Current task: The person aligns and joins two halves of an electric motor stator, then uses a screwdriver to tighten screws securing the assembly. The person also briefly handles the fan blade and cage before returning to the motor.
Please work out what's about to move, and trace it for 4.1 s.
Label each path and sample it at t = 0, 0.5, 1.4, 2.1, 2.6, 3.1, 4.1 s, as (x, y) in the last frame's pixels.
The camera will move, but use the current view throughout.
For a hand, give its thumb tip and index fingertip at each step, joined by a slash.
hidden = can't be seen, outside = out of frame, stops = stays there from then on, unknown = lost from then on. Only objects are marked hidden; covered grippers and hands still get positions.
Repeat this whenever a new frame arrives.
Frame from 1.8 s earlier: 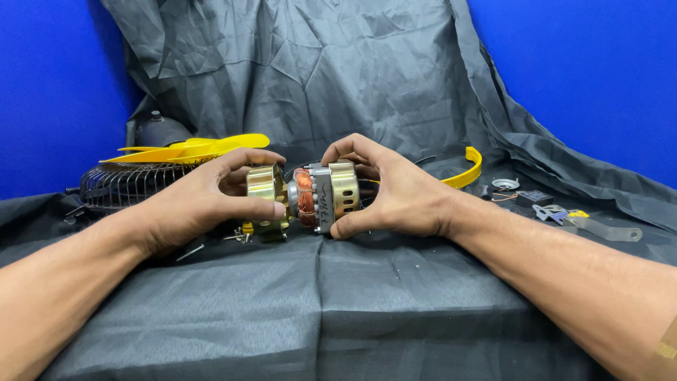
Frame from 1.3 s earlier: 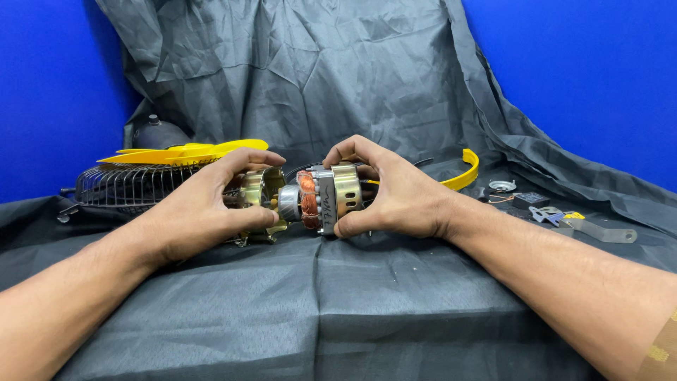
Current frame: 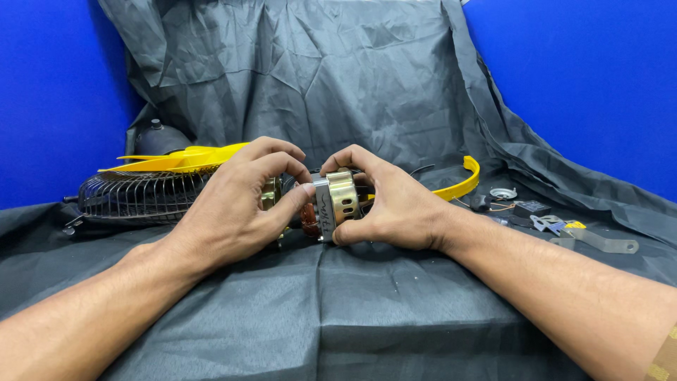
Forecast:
motor stator half with copper windings: (330, 205) (327, 205) (329, 203) (327, 205) (325, 187) (329, 196) (332, 202)
brass motor end cover with rotor: (269, 196) (269, 196) (269, 196) (257, 208) (271, 189) (287, 196) (294, 203)
left hand: (310, 194)/(303, 184) (308, 190)/(306, 174) (305, 219)/(293, 146) (262, 254)/(271, 143) (290, 219)/(280, 146) (306, 240)/(299, 164) (316, 243)/(299, 174)
right hand: (338, 241)/(324, 176) (334, 243)/(326, 175) (356, 189)/(352, 175) (345, 239)/(343, 167) (336, 211)/(340, 148) (334, 225)/(326, 159) (336, 215)/(324, 167)

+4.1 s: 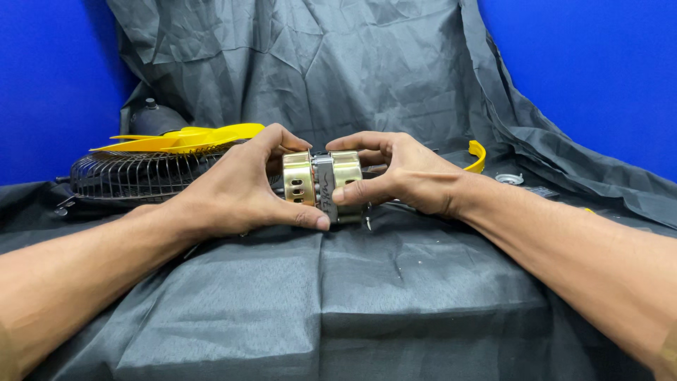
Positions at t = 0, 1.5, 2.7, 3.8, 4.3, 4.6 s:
motor stator half with copper windings: (336, 186) (328, 171) (334, 182) (336, 182) (333, 181) (330, 177)
left hand: (321, 227)/(303, 157) (318, 225)/(310, 147) (304, 199)/(300, 167) (304, 222)/(308, 161) (308, 236)/(308, 152) (296, 166)/(298, 156)
right hand: (342, 199)/(329, 151) (341, 142)/(333, 172) (337, 177)/(338, 167) (337, 167)/(338, 171) (340, 200)/(344, 157) (340, 208)/(337, 152)

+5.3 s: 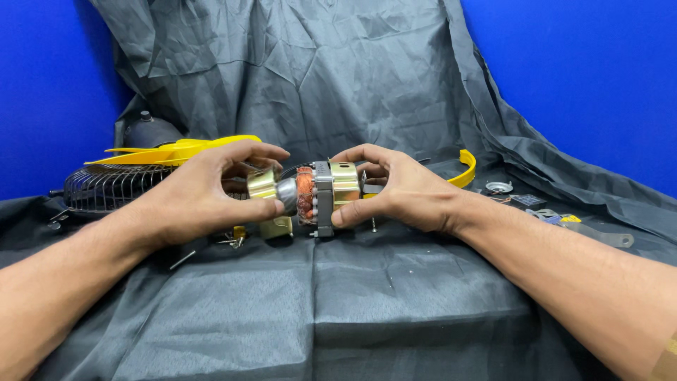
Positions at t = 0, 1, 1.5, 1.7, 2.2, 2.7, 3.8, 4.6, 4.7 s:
brass motor end cover with rotor: (269, 199) (271, 214) stops
black-handled screwdriver: hidden (422, 206) (410, 150) (412, 173) (423, 186) (425, 191) (427, 191) (425, 189) (423, 188)
left hand: (278, 212)/(284, 160) (301, 186)/(298, 160) (296, 180)/(298, 167) (301, 181)/(301, 166) (306, 176)/(307, 162) (309, 176)/(311, 163) (310, 176)/(311, 166) (310, 176)/(313, 163) (309, 180)/(312, 169)
right hand: (341, 224)/(332, 170) (438, 217)/(455, 198) (430, 152)/(435, 181) (433, 172)/(439, 180) (444, 187)/(446, 195) (438, 192)/(449, 214) (445, 194)/(448, 208) (444, 193)/(448, 200) (439, 192)/(437, 186)

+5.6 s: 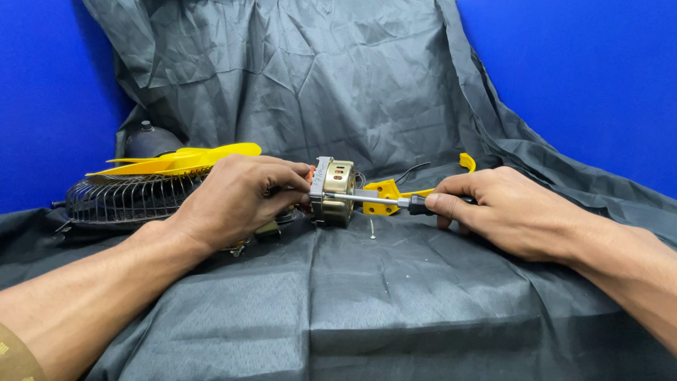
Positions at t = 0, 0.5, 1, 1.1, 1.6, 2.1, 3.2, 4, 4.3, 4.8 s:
brass motor end cover with rotor: (268, 224) (268, 224) (268, 224) (268, 224) (268, 224) (268, 224) (268, 224) (252, 202) (250, 210) (265, 202)
left hand: (303, 201)/(309, 184) (307, 198)/(308, 184) (308, 200)/(308, 187) (306, 198)/(309, 185) (305, 200)/(307, 185) (308, 198)/(309, 185) (320, 215)/(317, 152) (260, 232)/(265, 146) (253, 249)/(263, 145) (258, 239)/(263, 167)
right hand: (431, 203)/(442, 219) (429, 210)/(426, 203) (428, 208)/(429, 200) (428, 206)/(432, 201) (425, 210)/(428, 198) (431, 208)/(437, 202) (421, 202)/(438, 201) (334, 213)/(332, 159) (331, 225)/(332, 151) (333, 230)/(334, 160)

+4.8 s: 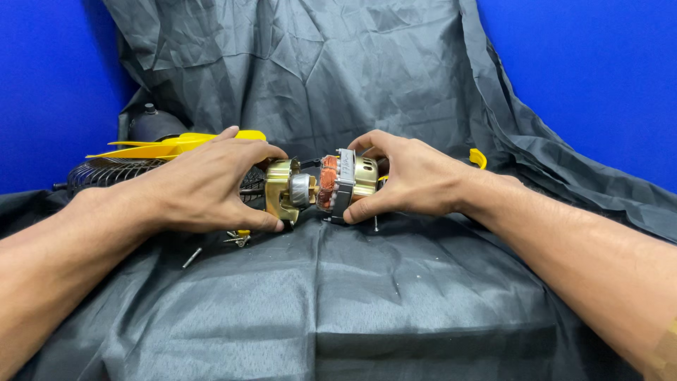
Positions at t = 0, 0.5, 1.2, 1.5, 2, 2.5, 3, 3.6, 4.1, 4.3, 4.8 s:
motor stator half with copper windings: (347, 185) (341, 181) (351, 189) (351, 189) (369, 187) (374, 190) (367, 193) (361, 182) stops
brass motor end cover with rotor: (285, 192) (301, 178) (314, 190) (317, 189) (338, 189) (344, 189) (338, 191) (324, 177) stops
yellow fan blade: (182, 145) (182, 145) (182, 145) (182, 145) (182, 145) (182, 145) (182, 145) (182, 145) (182, 145) (182, 145) (142, 158)
black wire fan cage: (137, 178) (137, 178) (137, 178) (137, 178) (137, 178) (137, 178) (137, 178) (137, 178) (140, 193) (136, 196) (129, 199)
left hand: (276, 228)/(283, 156) (301, 219)/(298, 143) (310, 231)/(311, 157) (319, 225)/(314, 156) (339, 230)/(349, 123) (352, 237)/(353, 147) (337, 230)/(342, 148) (120, 170)/(96, 187) (99, 199)/(72, 194) (101, 211)/(75, 205) (120, 168)/(96, 136)
right hand: (352, 222)/(354, 152) (345, 210)/(342, 156) (360, 215)/(348, 158) (352, 201)/(350, 159) (368, 199)/(368, 154) (367, 195)/(376, 148) (355, 211)/(366, 149) (222, 181)/(243, 185) (225, 185)/(225, 194) (229, 188)/(223, 199) (229, 191)/(227, 197)

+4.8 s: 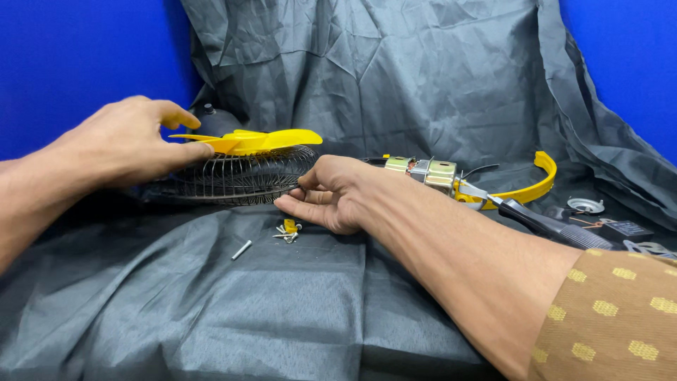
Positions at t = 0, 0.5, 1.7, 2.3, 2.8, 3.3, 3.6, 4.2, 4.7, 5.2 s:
motor stator half with copper windings: (436, 176) (436, 176) (436, 176) (436, 176) (435, 184) (434, 192) (441, 187) (454, 181) stops
brass motor end cover with rotor: (398, 166) (398, 166) (398, 166) (398, 166) (401, 175) (405, 184) (404, 184) (399, 185) (396, 187) (393, 186)
yellow fan blade: (245, 141) (236, 92) (212, 122) (226, 138) (240, 146) stops
black wire fan cage: (227, 178) (229, 174) (225, 175) (234, 179) (252, 176) stops
left hand: (210, 152)/(191, 122) (176, 90)/(176, 85) (166, 124)/(166, 117) (194, 155)/(176, 124) (314, 202)/(314, 163) (389, 190)/(386, 134) (403, 200)/(402, 161) (394, 195)/(389, 162) (381, 190)/(379, 154) (413, 196)/(381, 159)
right hand: (298, 179)/(296, 185) (296, 181)/(291, 190) (289, 190)/(296, 190) (284, 197)/(293, 186) (347, 177)/(344, 156) (425, 216)/(446, 172) (430, 213)/(446, 168) (454, 200)/(459, 159) (454, 210)/(462, 163) (453, 209)/(461, 160)

